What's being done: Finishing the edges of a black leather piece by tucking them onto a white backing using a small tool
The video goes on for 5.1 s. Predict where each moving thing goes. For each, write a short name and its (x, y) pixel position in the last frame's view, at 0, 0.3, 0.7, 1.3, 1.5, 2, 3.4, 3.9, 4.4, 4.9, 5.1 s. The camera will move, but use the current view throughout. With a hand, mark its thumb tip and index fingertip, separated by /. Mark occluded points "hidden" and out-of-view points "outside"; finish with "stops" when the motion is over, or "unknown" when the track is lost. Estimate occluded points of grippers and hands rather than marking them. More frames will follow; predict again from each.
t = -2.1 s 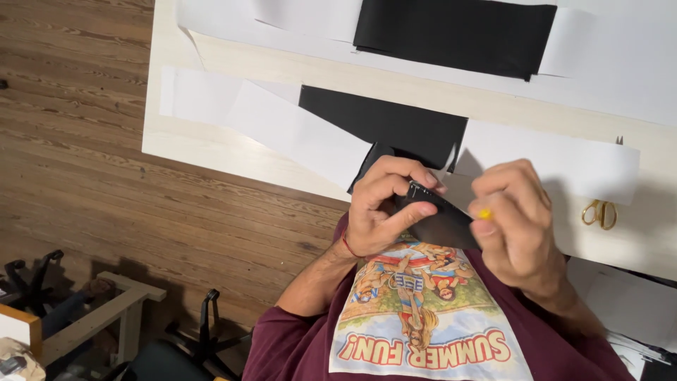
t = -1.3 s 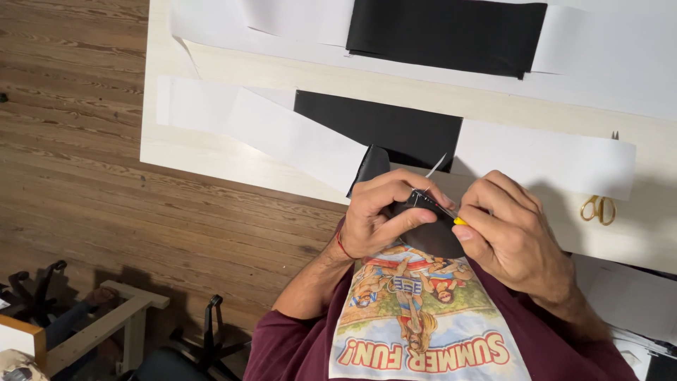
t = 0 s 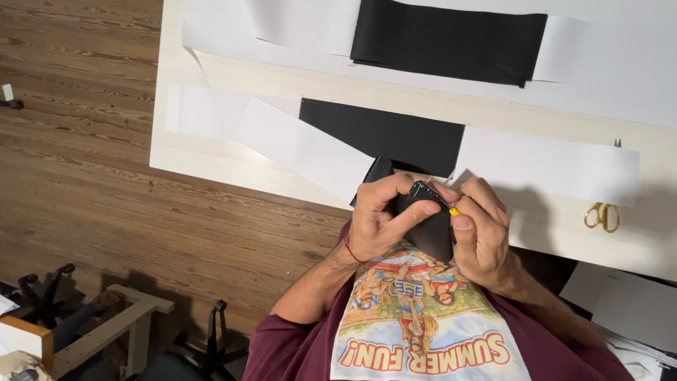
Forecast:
black leather piece stitched to white backing: (428, 224) (427, 225) (427, 223) (429, 227) (430, 228) (429, 227) (433, 230) (438, 237) (437, 242) (436, 233) (439, 235)
yellow-handled seam ripper: (453, 211) (453, 209) (462, 216) (455, 213) (453, 213) (454, 212) (516, 173) (496, 237) (469, 247) (463, 238) (469, 237)
left hand: (446, 207)/(437, 209) (445, 205)/(434, 209) (436, 196)/(425, 197) (444, 206)/(432, 208) (444, 207)/(434, 210) (441, 207)/(432, 207) (440, 214)/(426, 213) (429, 234)/(422, 237) (438, 240)/(425, 236) (447, 240)/(425, 238) (444, 234)/(433, 232)
right hand: (464, 217)/(458, 229) (466, 214)/(459, 226) (464, 223)/(468, 229) (456, 217)/(470, 229) (456, 218)/(469, 230) (459, 219)/(466, 230) (449, 205)/(501, 195) (501, 246)/(484, 243) (470, 253)/(488, 248) (466, 248)/(473, 230) (479, 248)/(467, 242)

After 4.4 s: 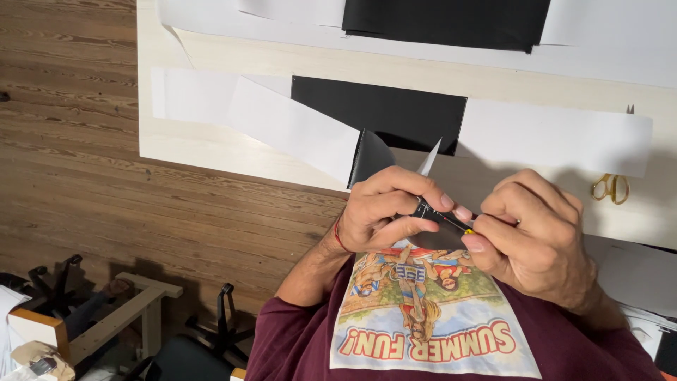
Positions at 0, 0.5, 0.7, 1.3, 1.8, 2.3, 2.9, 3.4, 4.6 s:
black leather piece stitched to white backing: (434, 226) (432, 217) (436, 220) (434, 220) (434, 223) (440, 217) (432, 213) (422, 199) (424, 204)
yellow-handled seam ripper: (468, 231) (462, 221) (468, 220) (469, 223) (461, 219) (522, 194) (492, 135) (466, 218) (460, 211)
left hand: (435, 225)/(422, 221) (445, 225)/(421, 222) (441, 219)/(430, 217) (430, 214)/(403, 210) (439, 216)/(424, 212) (436, 209)/(423, 205) (441, 219)/(417, 212) (429, 196)/(428, 183) (432, 200)/(425, 190)
right hand: (469, 238)/(488, 231) (465, 232)/(473, 212) (478, 232)/(466, 224) (471, 232)/(480, 223) (472, 228)/(463, 225) (493, 208)/(495, 214) (446, 198)/(484, 170) (473, 226)/(488, 221) (467, 216)/(478, 216)

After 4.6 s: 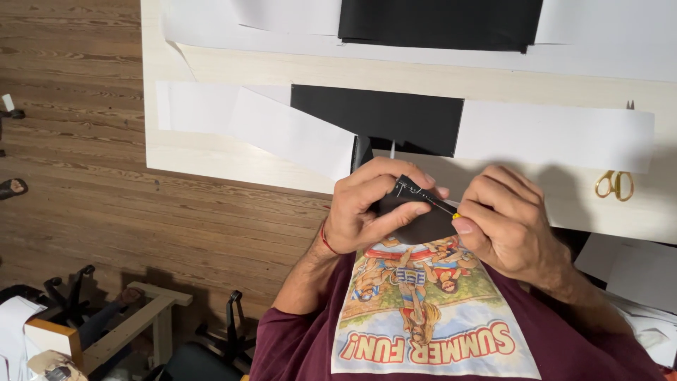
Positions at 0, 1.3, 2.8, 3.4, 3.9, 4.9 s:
black leather piece stitched to white backing: (419, 210) (417, 202) (393, 217) (402, 220) stops
yellow-handled seam ripper: (455, 216) (508, 177) (440, 229) (438, 225) (441, 231) (441, 231)
left hand: (426, 205)/(420, 196) (431, 203)/(414, 199) (408, 225)/(405, 212) (424, 228)/(420, 213) (415, 223)/(411, 208) (421, 225)/(417, 204)
right hand: (460, 221)/(474, 220) (435, 200)/(485, 207) (441, 231)/(462, 235) (439, 238)/(453, 231) (441, 235)/(457, 242) (447, 239)/(446, 237)

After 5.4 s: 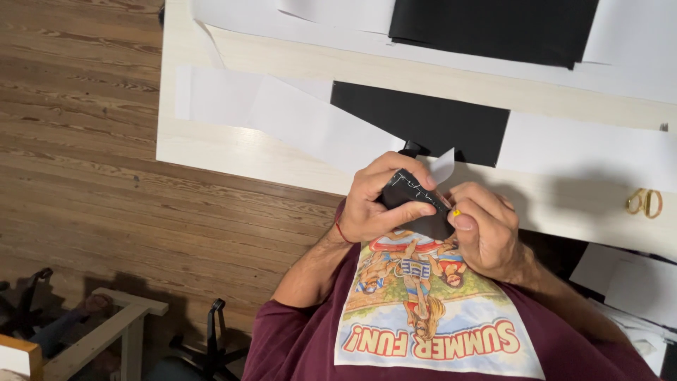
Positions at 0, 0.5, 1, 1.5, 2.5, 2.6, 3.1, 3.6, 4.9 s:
yellow-handled seam ripper: (456, 213) (520, 180) (494, 172) (499, 178) (447, 214) (449, 210) (516, 198) (476, 157) (460, 217)
left hand: (434, 211)/(430, 189) (434, 201)/(426, 187) (442, 209)/(434, 200) (429, 201)/(424, 187) (438, 211)/(434, 195) (437, 212)/(431, 196) (442, 222)/(433, 197) (433, 226)/(434, 211) (437, 208)/(431, 198)
right hand: (464, 219)/(455, 227) (444, 194)/(495, 202) (441, 196)/(477, 193) (485, 184)/(482, 196) (447, 222)/(454, 223) (450, 219)/(456, 221) (442, 201)/(495, 223) (440, 214)/(473, 191) (463, 224)/(465, 233)

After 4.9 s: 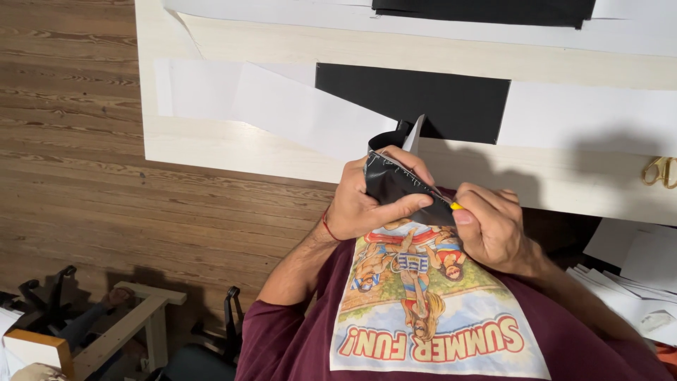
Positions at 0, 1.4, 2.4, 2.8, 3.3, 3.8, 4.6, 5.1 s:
black leather piece stitched to white backing: (400, 186) (397, 186) (397, 183) (402, 184) (404, 186) (412, 190) (391, 170) (397, 188)
yellow-handled seam ripper: (455, 205) (456, 210) (456, 206) (459, 205) (487, 185) (530, 151) (544, 141) (488, 134)
left hand: (430, 198)/(423, 189) (429, 196)/(419, 189) (430, 196)/(420, 190) (435, 200)/(426, 190) (438, 200)/(429, 189) (444, 203)/(441, 194) (426, 177)/(412, 151) (433, 209)/(432, 184)
right hand: (459, 213)/(462, 221) (452, 213)/(477, 225) (457, 207)/(478, 223) (460, 214)/(463, 215) (490, 192)/(477, 202) (456, 192)/(507, 182) (451, 167)/(511, 157) (440, 196)/(475, 167)

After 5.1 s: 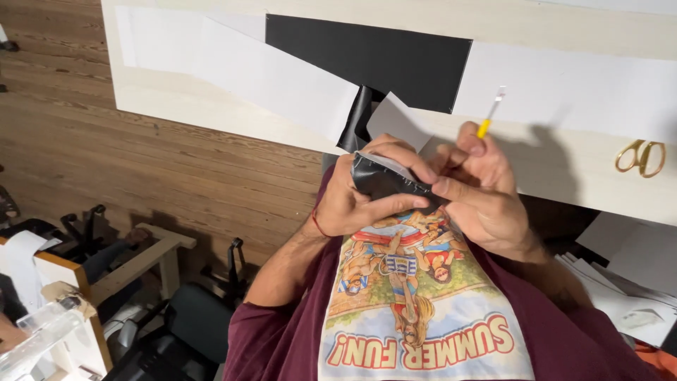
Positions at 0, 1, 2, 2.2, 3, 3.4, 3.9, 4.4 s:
black leather piece stitched to white backing: (389, 182) (379, 183) (399, 199) (395, 193) (384, 183) (375, 182) stops
yellow-handled seam ripper: (486, 125) (458, 203) (443, 195) (472, 179) (471, 118) (446, 211) (452, 197) (447, 193)
left hand: (428, 205)/(427, 179) (421, 195)/(409, 172) (437, 214)/(427, 193) (431, 205)/(420, 185) (424, 198)/(417, 173) (415, 190)/(402, 177) stops
right hand: (434, 190)/(471, 160) (460, 206)/(484, 214) (447, 204)/(456, 211) (473, 180)/(468, 197) (425, 174)/(465, 155) (448, 215)/(468, 218) (449, 201)/(478, 210) (453, 200)/(465, 204)

